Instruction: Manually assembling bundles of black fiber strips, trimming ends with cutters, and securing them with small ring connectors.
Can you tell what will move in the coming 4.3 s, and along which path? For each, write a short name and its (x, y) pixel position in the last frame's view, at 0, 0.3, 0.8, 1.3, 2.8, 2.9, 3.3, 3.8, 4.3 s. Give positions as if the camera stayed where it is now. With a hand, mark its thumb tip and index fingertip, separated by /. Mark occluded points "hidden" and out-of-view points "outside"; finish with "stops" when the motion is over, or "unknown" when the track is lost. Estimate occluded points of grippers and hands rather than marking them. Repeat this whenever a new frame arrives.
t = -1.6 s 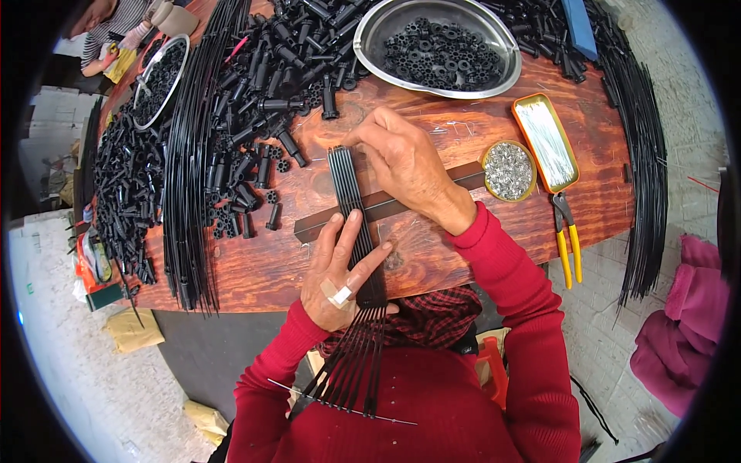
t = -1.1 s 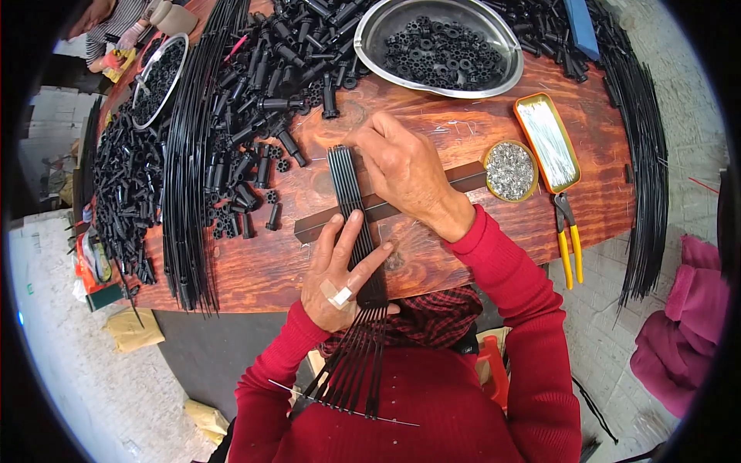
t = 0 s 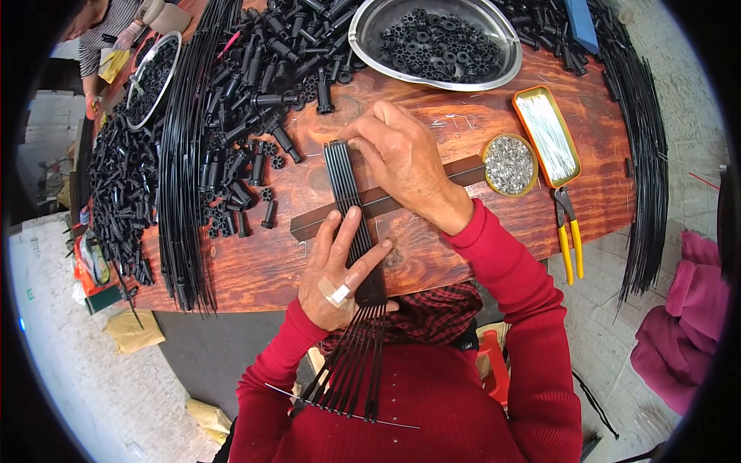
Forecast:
bundle of black fiber strips: (366, 267) (366, 266) (366, 264) (363, 253) (375, 300) stops
thin metal wire pin: (344, 141) (346, 141) (347, 139) (342, 138) (357, 194) stops
thin metal wire pin: hidden hidden hidden hidden hidden hidden hidden (493, 124) (391, 169)
right hand: (361, 138)/(355, 133) (363, 138)/(354, 132) (375, 135)/(370, 124) (362, 129)/(358, 122) (537, 116)/(540, 114) (537, 114)/(540, 113) (541, 114)/(545, 115) (509, 124)/(510, 117) (410, 163)/(402, 159)

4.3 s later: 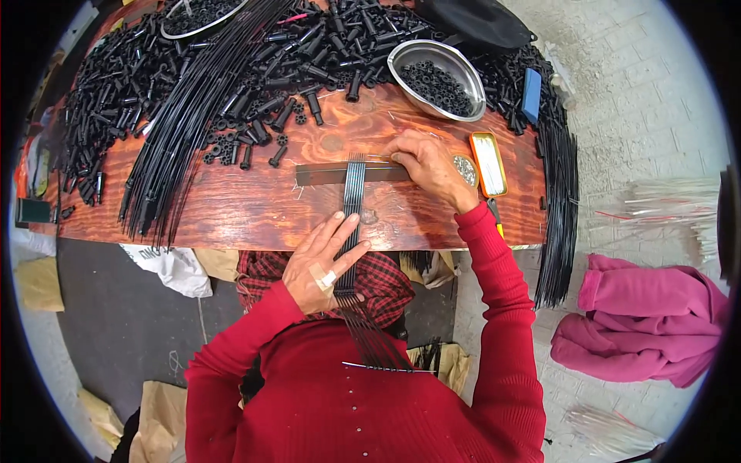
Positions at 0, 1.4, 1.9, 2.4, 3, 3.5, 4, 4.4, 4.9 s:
thin metal wire pin: (382, 155) (376, 156) (375, 155) (375, 155) (374, 156) (371, 156) (368, 155) (364, 155) (360, 154)
right hand: (398, 154)/(392, 151) (393, 154)/(387, 151) (392, 155)/(386, 152) (393, 154)/(387, 151) (392, 155)/(385, 152) (388, 155)/(381, 152) (386, 153)/(379, 149) (382, 153)/(378, 148) (372, 152)/(366, 147)

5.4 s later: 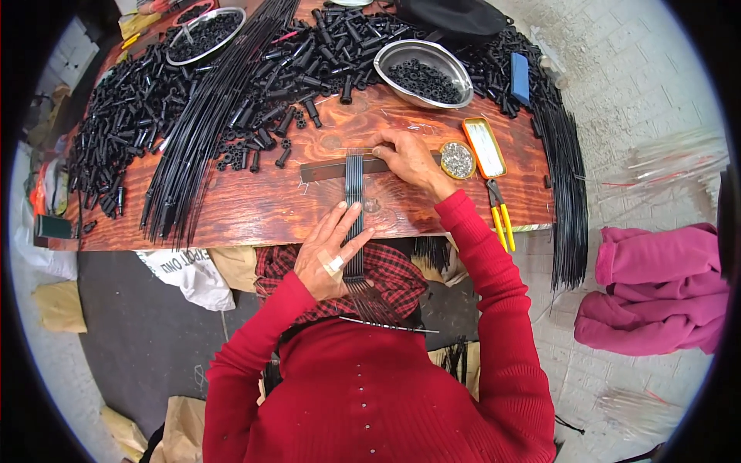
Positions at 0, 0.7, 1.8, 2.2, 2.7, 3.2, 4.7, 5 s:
bundle of black fiber strips: (354, 245) (353, 239) (355, 219) (390, 200) (421, 236) (421, 230) (385, 301) (387, 318)
thin metal wire pin: (355, 155) hidden hidden hidden (380, 332) (377, 327) (337, 322) (336, 320)
thin metal wire pin: (358, 148) hidden hidden hidden (376, 337) (372, 335) (332, 328) (330, 325)
left hand: (369, 283)/(373, 228) (349, 278)/(374, 230) (337, 174)/(373, 161) (342, 149)/(342, 143) (366, 310)/(383, 306) (375, 311)/(383, 304) (342, 325)/(348, 321) (349, 343)/(353, 338)
right hand: (377, 151)/(374, 146) (355, 299)/(340, 279) (340, 298)/(359, 270) (431, 228)/(406, 210) (472, 118)/(457, 140) (460, 122)/(452, 148) (377, 313)/(396, 312) (383, 329)/(402, 326)

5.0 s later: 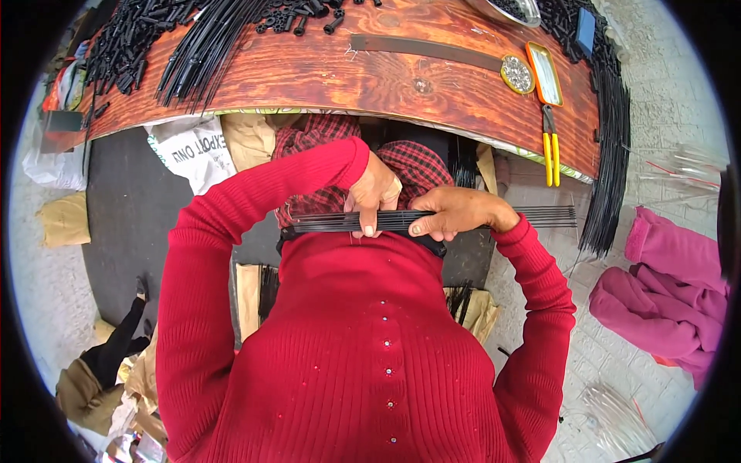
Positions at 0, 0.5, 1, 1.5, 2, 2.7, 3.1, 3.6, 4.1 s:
bundle of black fiber strips: (417, 220) (417, 200) (420, 125) (394, 42) (412, 8) (423, 66) (419, 95) (414, 87) (420, 102)
thin metal wire pin: (359, 211) (358, 206) (379, 80) hidden hidden hidden hidden hidden hidden
thin metal wire pin: (350, 215) (350, 208) (370, 76) hidden hidden hidden hidden hidden hidden
left hand: (367, 241)/(372, 238) (374, 210)/(383, 205) (382, 175)/(395, 168) outside outside (442, 47)/(452, 54) (433, 90)/(443, 93) (424, 91)/(430, 92) (430, 95)/(440, 97)
right hand: (410, 231)/(430, 234) (411, 210)/(426, 217) (419, 132)/(421, 148) (382, 43)/(378, 65) (397, 15)/(382, 19) (404, 90)/(412, 70) (400, 125)/(404, 111) (416, 126)/(408, 116) (464, 55)/(454, 48)

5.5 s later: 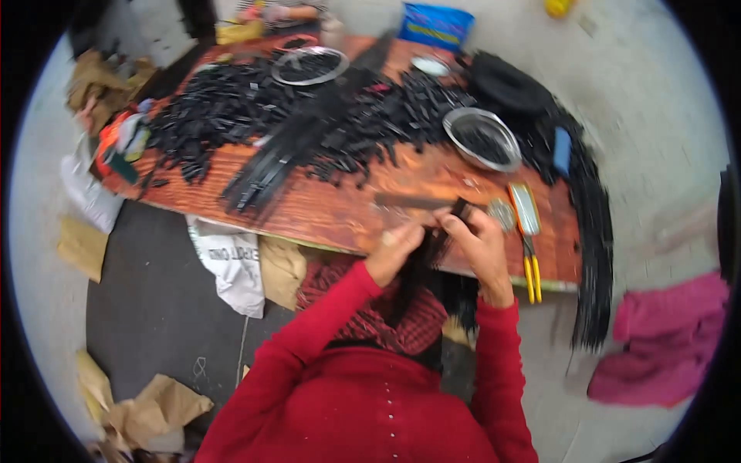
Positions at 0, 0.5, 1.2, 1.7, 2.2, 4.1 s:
bundle of black fiber strips: (426, 257) (418, 329) (416, 325) (417, 322) (416, 341) (408, 341)
thin metal wire pin: hidden (434, 266) (441, 273) (449, 270) hidden (416, 260)
left hand: (422, 228)/(439, 224) (433, 279)/(444, 275) (434, 283)/(442, 274) (428, 300)/(448, 243) (441, 424)/(480, 426) (409, 255)/(410, 251)
right hand: (448, 221)/(441, 220) (455, 394)/(432, 388) (415, 307)/(411, 287) (426, 285)/(411, 290) (424, 285)/(410, 291) (424, 276)/(401, 272)

